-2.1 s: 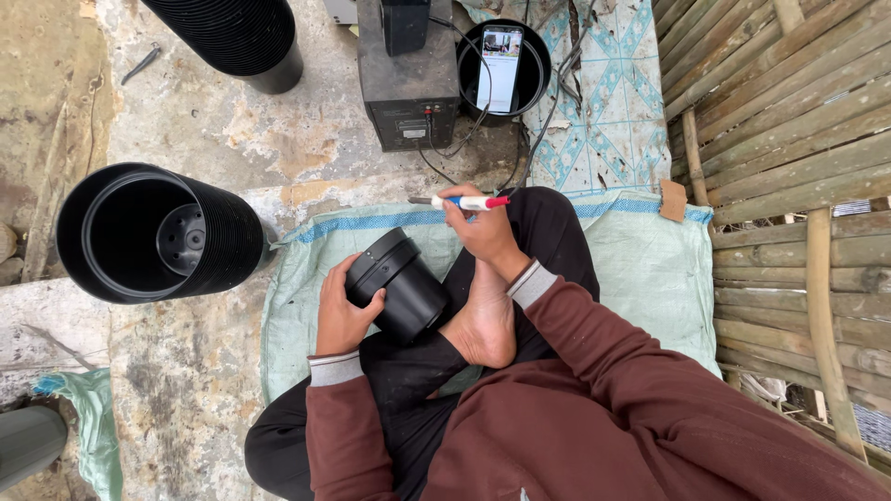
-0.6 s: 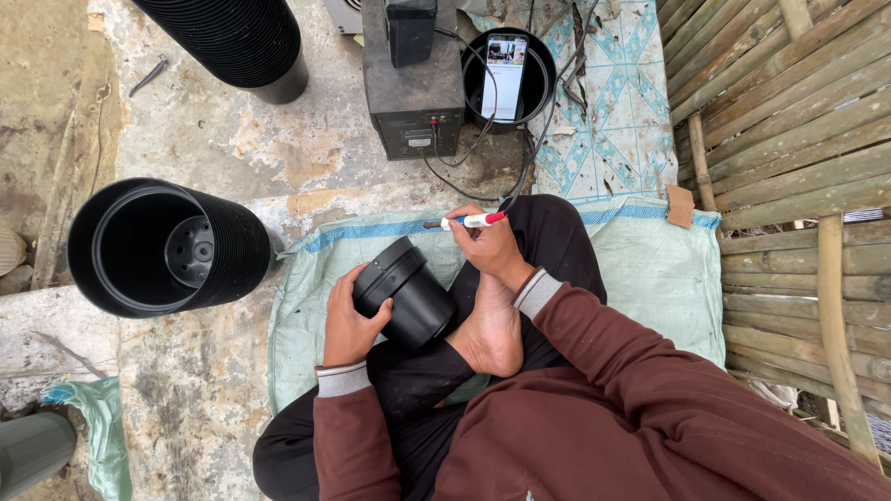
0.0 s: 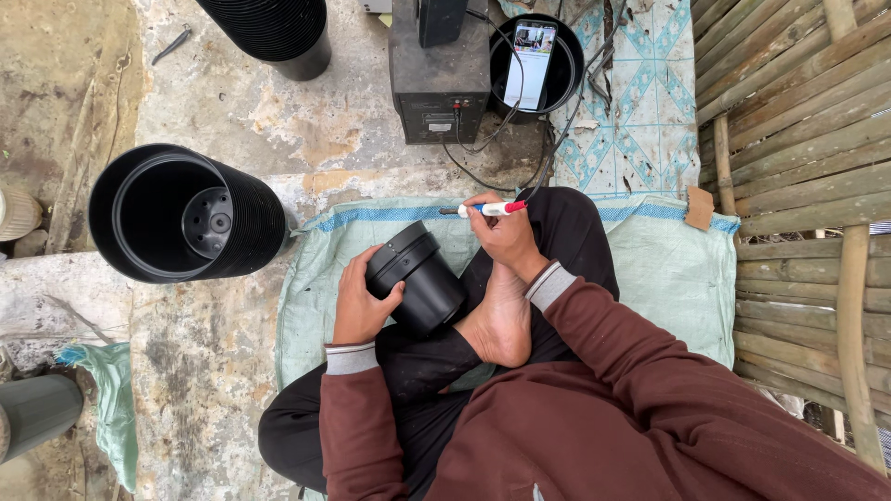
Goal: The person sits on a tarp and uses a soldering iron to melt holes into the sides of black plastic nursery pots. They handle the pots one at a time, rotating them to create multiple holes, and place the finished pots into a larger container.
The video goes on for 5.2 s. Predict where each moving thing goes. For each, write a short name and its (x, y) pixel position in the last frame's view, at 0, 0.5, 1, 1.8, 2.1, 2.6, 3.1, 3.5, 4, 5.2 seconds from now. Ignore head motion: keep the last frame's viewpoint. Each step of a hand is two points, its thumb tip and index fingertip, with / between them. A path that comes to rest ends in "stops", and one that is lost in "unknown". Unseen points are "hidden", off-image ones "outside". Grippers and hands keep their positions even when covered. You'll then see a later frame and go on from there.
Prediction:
white, blue and red soldering iron: (483, 210) (483, 207) (482, 207) (481, 206) (482, 206) (482, 207) (482, 206) (486, 208) (483, 194) (447, 199)
left hand: (402, 284)/(381, 246) (402, 284)/(381, 244) (401, 284)/(381, 244) (401, 284)/(381, 244) (401, 283)/(381, 243) (401, 284)/(381, 244) (402, 282)/(381, 242) (406, 281)/(380, 241) (404, 303)/(384, 255) (406, 303)/(378, 252)
right hand: (468, 211)/(467, 206) (467, 209)/(466, 204) (467, 208)/(466, 203) (467, 209)/(465, 203) (466, 207)/(465, 203) (466, 207)/(465, 203) (465, 206)/(463, 201) (466, 204)/(464, 200) (472, 188)/(465, 183) (436, 196)/(429, 197)

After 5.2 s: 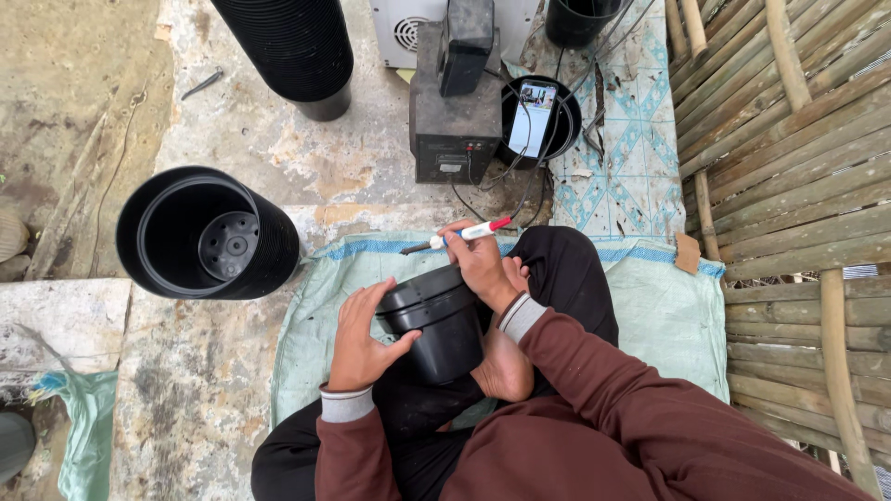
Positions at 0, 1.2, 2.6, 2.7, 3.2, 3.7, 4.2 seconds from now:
white, blue and red soldering iron: (457, 237) (495, 243) (519, 219) (494, 215) (482, 199) (505, 197) (538, 199)
black plastic nursery pot: (433, 324) (422, 309) (373, 327) (376, 311) (353, 250) (326, 245) (85, 259)
left hand: (416, 334)/(393, 282) (410, 313)/(392, 275) (328, 333)/(328, 292) (324, 320)/(334, 280) (320, 309)/(342, 276) (286, 326)/(295, 288) (204, 298)/(176, 294)
right hand: (447, 233)/(440, 234) (481, 244)/(475, 239) (512, 213)/(499, 207) (491, 212)/(477, 205) (475, 192)/(463, 182) (502, 192)/(489, 181) (537, 190)/(521, 181)

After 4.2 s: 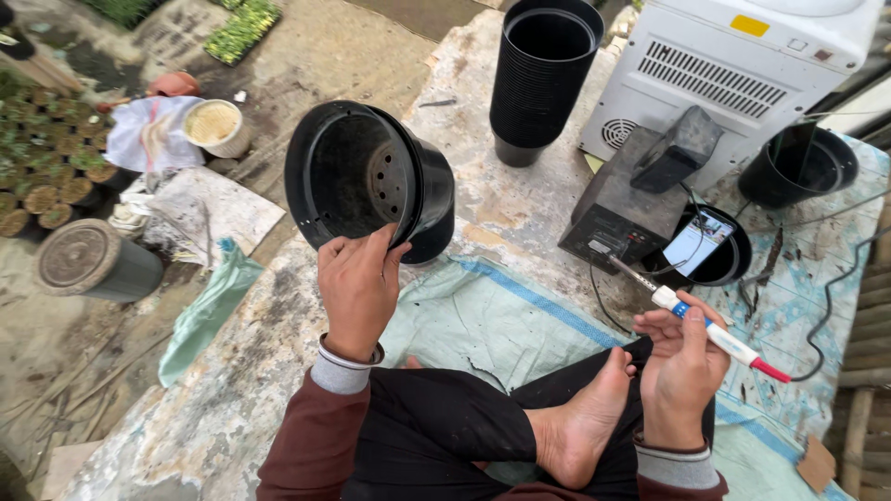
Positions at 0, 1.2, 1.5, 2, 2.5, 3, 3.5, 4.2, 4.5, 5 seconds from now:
white, blue and red soldering iron: (696, 319) (824, 408) (821, 386) (798, 406) (640, 301) (616, 316) (622, 312) stops
black plastic nursery pot: (359, 178) (221, 292) (238, 269) (295, 295) (301, 299) (297, 301) (321, 300) stops
black plastic nursery pot: hidden hidden hidden hidden hidden hidden (266, 251) (405, 187) (403, 185) (398, 181)
left hand: (405, 244)/(393, 231) (312, 344)/(287, 329) (308, 313)/(304, 306) (344, 303)/(330, 299) (348, 305)/(333, 295) (333, 309)/(318, 309) (296, 289)/(291, 280) (439, 240)/(425, 225) (435, 237)/(424, 230) (420, 226)/(408, 224)
right hand: (699, 310)/(685, 295) (854, 413)/(808, 394) (852, 403)/(806, 381) (825, 406)/(785, 390) (640, 301)/(623, 295) (613, 313)/(599, 308) (620, 308)/(606, 304) (623, 300)/(607, 299) stops

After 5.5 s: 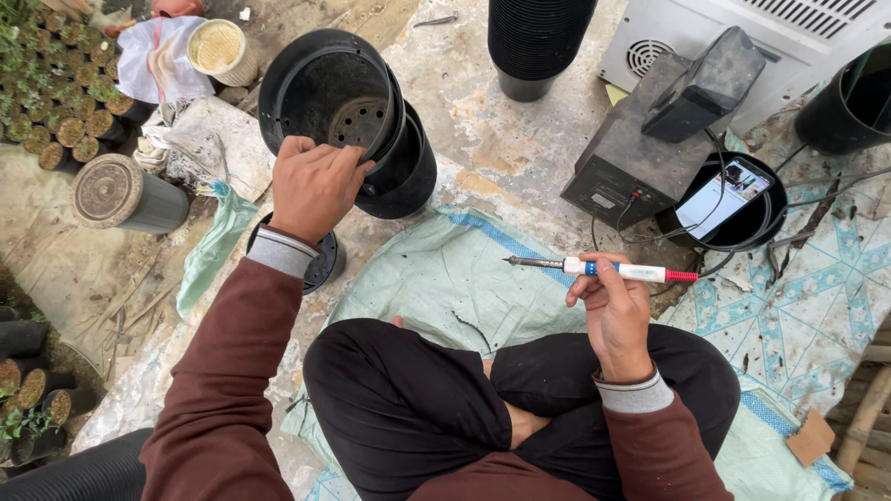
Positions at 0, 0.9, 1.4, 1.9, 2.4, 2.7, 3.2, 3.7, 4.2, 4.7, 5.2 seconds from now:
white, blue and red soldering iron: (600, 269) (621, 230) (571, 223) (604, 212) (607, 257) (601, 258) (596, 256) (591, 255) (579, 259) (570, 254) (599, 220)
black plastic nursery pot: (331, 103) (515, 232) (518, 292) (514, 284) (505, 278) (504, 276) (503, 276) (503, 275) (505, 277) (505, 278) (501, 292)
left hand: (370, 162)/(358, 161) (492, 275)/(468, 233) (506, 304)/(500, 264) (480, 231)/(477, 255) (484, 225)/(481, 247) (485, 223)/(483, 246) (486, 223)/(484, 248) (487, 223)/(485, 247) (487, 224)/(485, 248) (488, 226)/(487, 249) (471, 223)/(463, 249)
right hand: (604, 261)/(586, 259) (610, 219)/(611, 186) (555, 221)/(547, 211) (596, 205)/(586, 197) (579, 247)/(581, 246) (574, 249)/(575, 248) (568, 248)/(571, 247) (562, 248)/(564, 246) (549, 251)/(553, 249) (541, 246)/(546, 246) (592, 214)/(582, 210)

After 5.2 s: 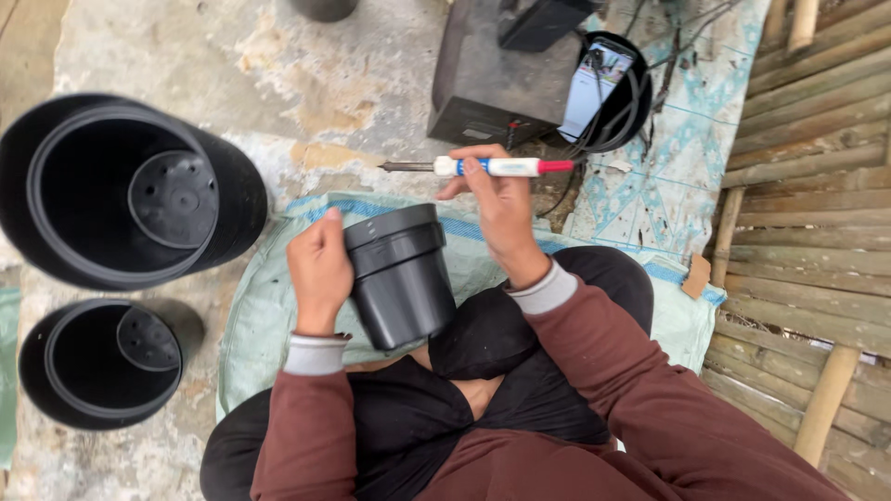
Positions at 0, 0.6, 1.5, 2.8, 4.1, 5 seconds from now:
white, blue and red soldering iron: (477, 167) (465, 166) (519, 203) (478, 214) (481, 213) (463, 213)
black plastic nursery pot: (400, 276) (402, 279) (404, 253) stops
left hand: (329, 212)/(334, 244) (268, 229)/(311, 215) (339, 205)/(349, 241) (344, 208)/(356, 243) (341, 208)/(353, 246) (337, 211)/(351, 244)
right hand: (468, 163)/(454, 159) (462, 158)/(445, 163) (484, 194)/(483, 191) (447, 209)/(449, 213) (450, 209)/(451, 214) (431, 212)/(436, 219)

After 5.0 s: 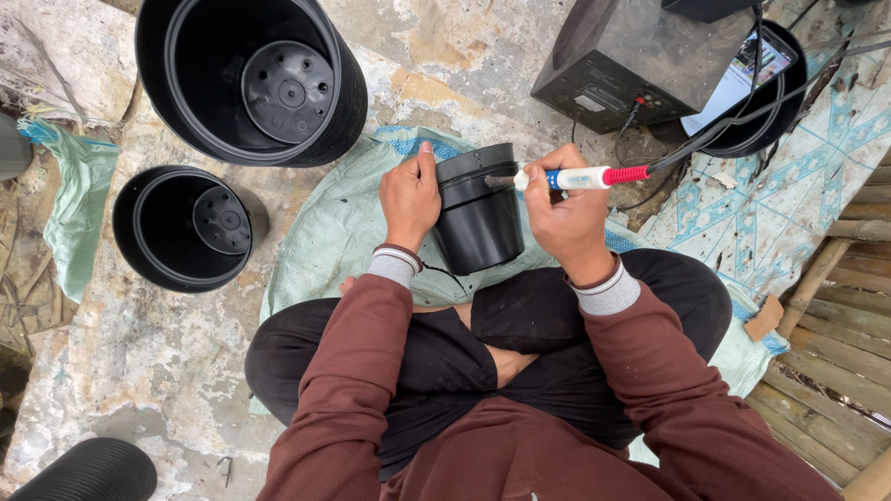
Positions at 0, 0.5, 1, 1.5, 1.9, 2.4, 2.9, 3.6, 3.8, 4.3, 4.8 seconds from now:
white, blue and red soldering iron: (565, 178) (651, 151) (565, 126) (571, 130) (587, 126) (599, 184) (581, 184) (573, 182) (571, 181) (566, 179) (560, 181)
left hand: (429, 143)/(429, 181) (408, 130)/(413, 169) (386, 150)/(424, 139) (407, 169)/(431, 153) (451, 165)/(443, 192) (433, 139)/(432, 169) (435, 139)/(429, 177) stops
right hand: (532, 168)/(534, 176) (627, 135)/(617, 129) (588, 114)/(556, 103) (558, 121)/(550, 120) (564, 118)/(559, 115) (566, 170)/(565, 169) (549, 171)/(550, 172) (540, 170)/(541, 175) (538, 169)/(540, 176) (534, 169)/(537, 177) (528, 172)/(532, 180)

